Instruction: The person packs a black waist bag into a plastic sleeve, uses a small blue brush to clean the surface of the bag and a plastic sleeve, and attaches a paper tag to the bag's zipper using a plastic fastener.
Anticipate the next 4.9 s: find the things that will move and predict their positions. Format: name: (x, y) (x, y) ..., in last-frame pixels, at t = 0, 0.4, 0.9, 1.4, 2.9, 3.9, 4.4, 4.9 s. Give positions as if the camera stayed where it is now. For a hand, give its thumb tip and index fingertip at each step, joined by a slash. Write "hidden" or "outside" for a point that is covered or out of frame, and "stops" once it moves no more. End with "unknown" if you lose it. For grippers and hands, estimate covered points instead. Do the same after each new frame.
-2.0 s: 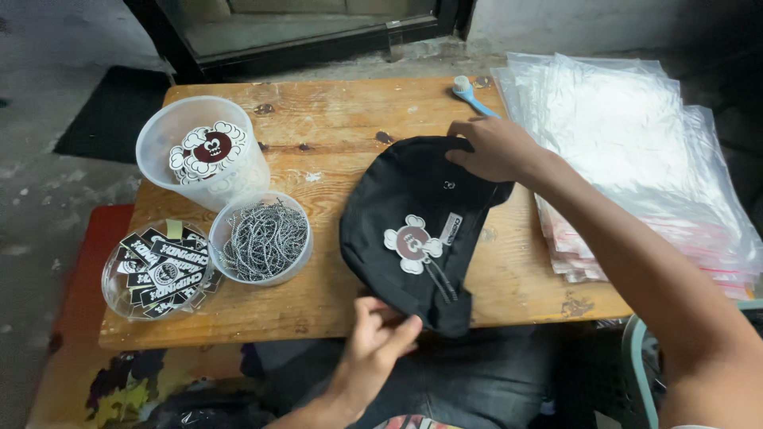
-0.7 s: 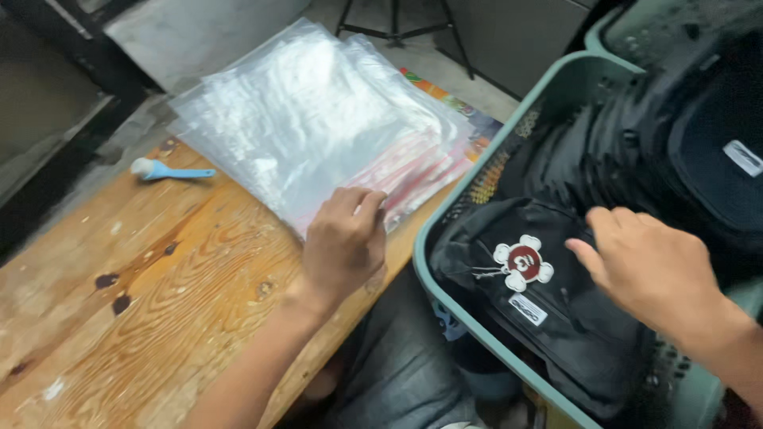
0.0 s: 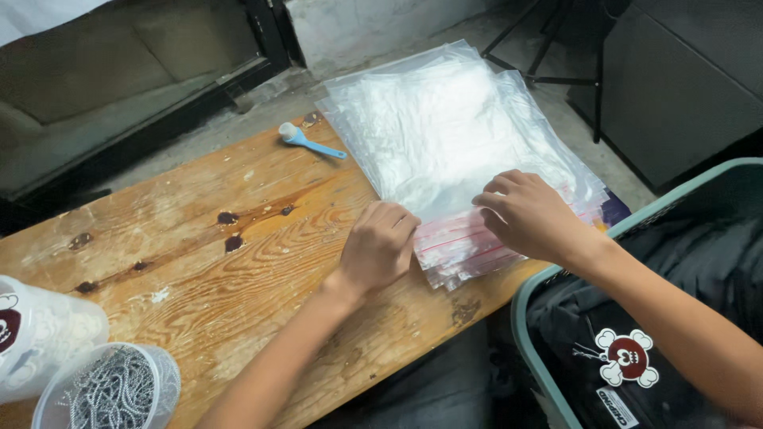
small blue brush: (310, 142) (310, 142) (310, 142) (308, 133) (243, 213) (265, 195) (303, 171) (316, 321)
clear plastic zip sleeve: (423, 161) (347, 219) (295, 267) stops
left hand: (412, 231)/(414, 227) (321, 312)/(323, 307) (278, 388)/(276, 378) (270, 379)/(267, 356) (281, 384)/(254, 354) (272, 386)/(261, 367) (272, 390)/(263, 375) (275, 381)/(264, 374)
right hand: (485, 215)/(482, 207) (415, 281)/(395, 267) (332, 296)/(337, 293) (319, 133)/(323, 131) (248, 216)/(250, 212) (273, 190)/(274, 196) (309, 171)/(313, 170) (338, 322)/(320, 315)

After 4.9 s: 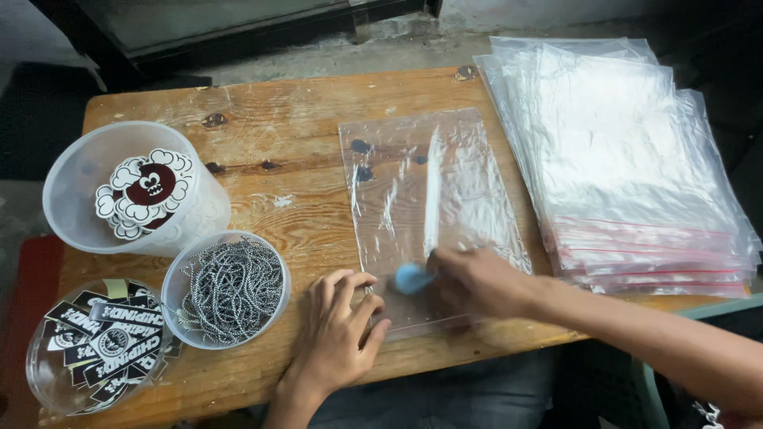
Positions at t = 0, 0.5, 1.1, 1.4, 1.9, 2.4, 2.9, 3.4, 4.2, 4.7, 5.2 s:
small blue brush: (427, 279) (451, 172) (502, 158) (481, 286) (525, 302) (574, 312) (657, 289) (544, 151) (401, 278) (382, 349) (414, 338)
clear plastic zip sleeve: (432, 218) (432, 218) (432, 218) (432, 218) (432, 218) (432, 218) (447, 294) (410, 245) (429, 226) stops
left hand: (387, 323)/(377, 312) (387, 323)/(387, 304) (386, 325)/(387, 308) (387, 325)/(389, 308) (388, 327)/(390, 310) (387, 330)/(394, 317) (358, 288)/(367, 284) (307, 153)/(328, 153) (351, 293)/(373, 271) (352, 307)/(366, 252) (390, 346)/(358, 262)
right hand: (448, 287)/(434, 274) (467, 182)/(459, 174) (510, 171)/(503, 167) (480, 302)/(482, 299) (526, 316)/(525, 318) (572, 325)/(575, 317) (715, 328)/(625, 262) (504, 164)/(528, 152) (414, 287)/(409, 274) (411, 354)/(393, 337) (438, 333)/(427, 333)

